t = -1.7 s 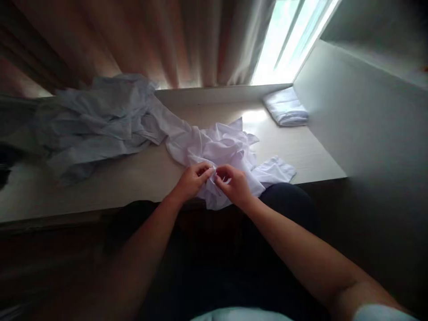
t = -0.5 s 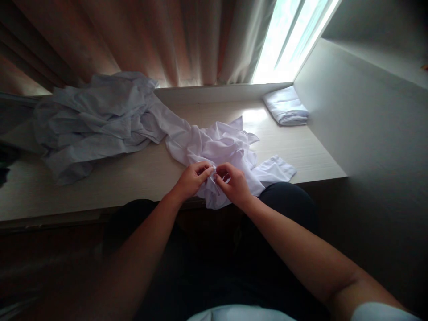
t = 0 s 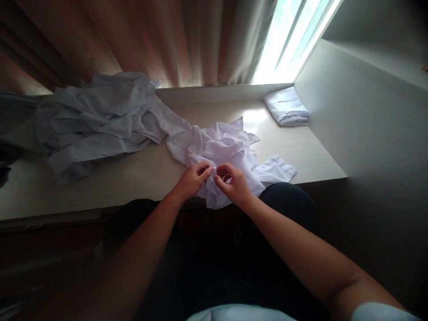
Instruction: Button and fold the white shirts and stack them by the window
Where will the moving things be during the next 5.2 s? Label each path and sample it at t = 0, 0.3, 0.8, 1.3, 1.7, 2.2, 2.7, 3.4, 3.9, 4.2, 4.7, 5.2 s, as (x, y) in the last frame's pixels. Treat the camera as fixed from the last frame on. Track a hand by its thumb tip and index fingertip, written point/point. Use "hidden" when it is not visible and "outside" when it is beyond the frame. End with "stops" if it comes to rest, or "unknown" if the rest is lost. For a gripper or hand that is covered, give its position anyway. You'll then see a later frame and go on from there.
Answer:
left hand: (216, 170)/(214, 176) (215, 169)/(215, 176) (215, 170)/(214, 177) (215, 172)/(214, 178) (215, 172)/(214, 178) (215, 171)/(214, 178) (215, 171)/(213, 178) (216, 172)/(214, 179) (215, 171)/(214, 179) (216, 172)/(213, 179) (215, 173)/(213, 179) (214, 179)/(212, 180)

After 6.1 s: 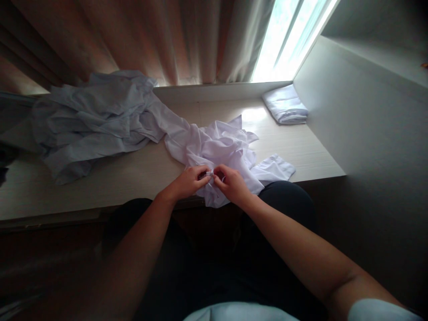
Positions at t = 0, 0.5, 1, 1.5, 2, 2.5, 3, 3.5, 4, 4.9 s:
left hand: (213, 178)/(211, 181) (212, 177)/(212, 180) (211, 175)/(211, 177) (205, 170)/(202, 177) (206, 169)/(201, 178) (190, 155)/(189, 165) (152, 149)/(142, 145) unknown
right hand: (214, 177)/(214, 179) (213, 175)/(214, 177) (216, 172)/(212, 169) (216, 172)/(215, 171) (212, 174)/(216, 177) (225, 164)/(225, 166) (280, 158)/(285, 159) (272, 151)/(274, 150) (227, 169)/(225, 165) (215, 170)/(220, 171)

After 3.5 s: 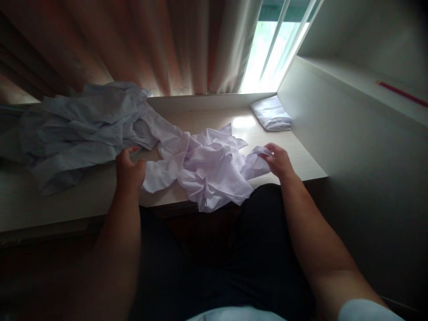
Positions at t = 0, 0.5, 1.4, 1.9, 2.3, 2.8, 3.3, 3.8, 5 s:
right hand: (259, 156)/(261, 155) (217, 174)/(215, 170) (205, 175)/(210, 176) (207, 174)/(208, 173) (206, 174)/(211, 169) (209, 173)/(211, 167) stops

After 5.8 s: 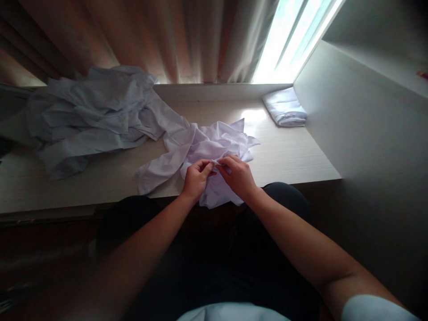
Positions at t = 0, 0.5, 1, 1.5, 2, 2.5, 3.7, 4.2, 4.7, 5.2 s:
right hand: (219, 166)/(217, 166) (219, 167)/(218, 166) (219, 167)/(217, 166) (218, 166)/(217, 165) (218, 168)/(216, 167) (218, 166)/(217, 167) (219, 167)/(222, 170) (221, 169)/(227, 170) (221, 170)/(227, 172) (219, 173)/(225, 175)

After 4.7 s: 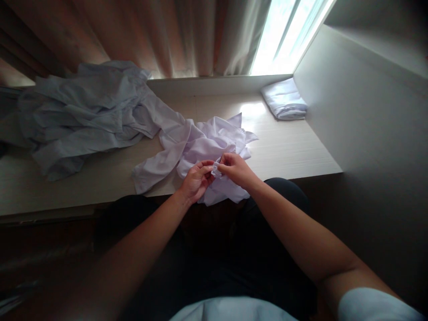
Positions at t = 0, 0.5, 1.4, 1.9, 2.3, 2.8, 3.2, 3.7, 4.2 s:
left hand: (215, 168)/(212, 163) (207, 165)/(206, 162) (214, 167)/(211, 169) stops
right hand: (217, 167)/(223, 169) (215, 170)/(222, 172) (217, 170)/(216, 167) (216, 167)/(216, 165) (215, 168)/(213, 167) (215, 166)/(215, 168) (216, 167)/(216, 168) (214, 167)/(215, 169) (217, 169)/(218, 173)

